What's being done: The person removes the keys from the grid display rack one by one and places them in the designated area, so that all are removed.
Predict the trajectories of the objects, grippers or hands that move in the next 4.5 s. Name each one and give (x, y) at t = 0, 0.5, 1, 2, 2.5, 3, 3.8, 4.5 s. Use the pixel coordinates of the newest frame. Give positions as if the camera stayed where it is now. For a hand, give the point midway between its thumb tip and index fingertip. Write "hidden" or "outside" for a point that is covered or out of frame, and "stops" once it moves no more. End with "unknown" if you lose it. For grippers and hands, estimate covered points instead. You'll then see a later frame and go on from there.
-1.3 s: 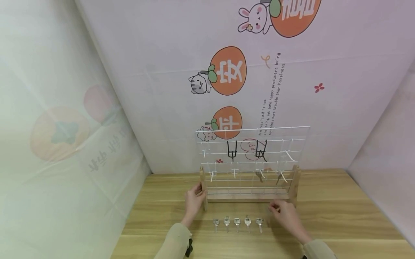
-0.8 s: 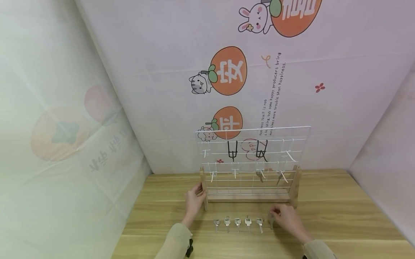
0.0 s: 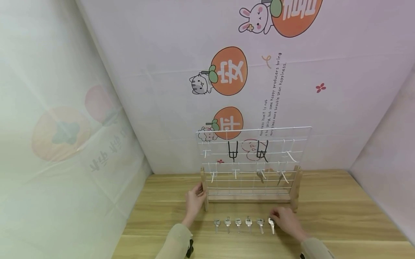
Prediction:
silver key: (261, 176) (261, 176) (261, 176) (261, 176) (261, 176) (261, 179) (262, 182) (264, 186)
right hand: (274, 217) (273, 218) (273, 218) (268, 178) (266, 174) (265, 174) (267, 177) (271, 180)

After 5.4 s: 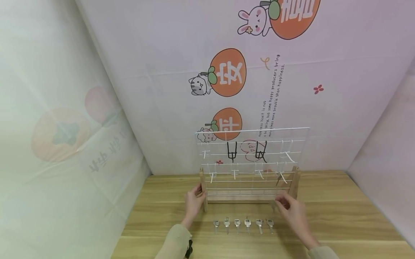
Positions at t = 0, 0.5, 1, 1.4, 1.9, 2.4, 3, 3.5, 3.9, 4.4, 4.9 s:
silver key: (274, 207) (280, 218) (280, 222) stops
right hand: (279, 201) (285, 212) (286, 217) (286, 218) (287, 220) (289, 222) (289, 217) (290, 191) (289, 179) stops

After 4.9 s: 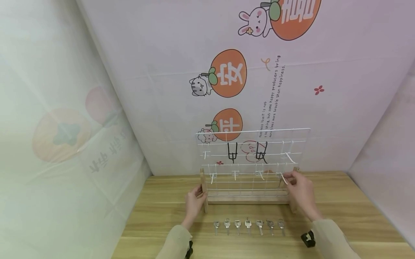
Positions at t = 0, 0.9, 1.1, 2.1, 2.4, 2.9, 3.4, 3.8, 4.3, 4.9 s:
silver key: (281, 183) (282, 188) (282, 187) (290, 198) (293, 209) (294, 222) (292, 225) stops
right hand: (289, 180) (291, 184) (291, 184) (297, 192) (299, 203) (297, 215) (296, 218) (293, 218) stops

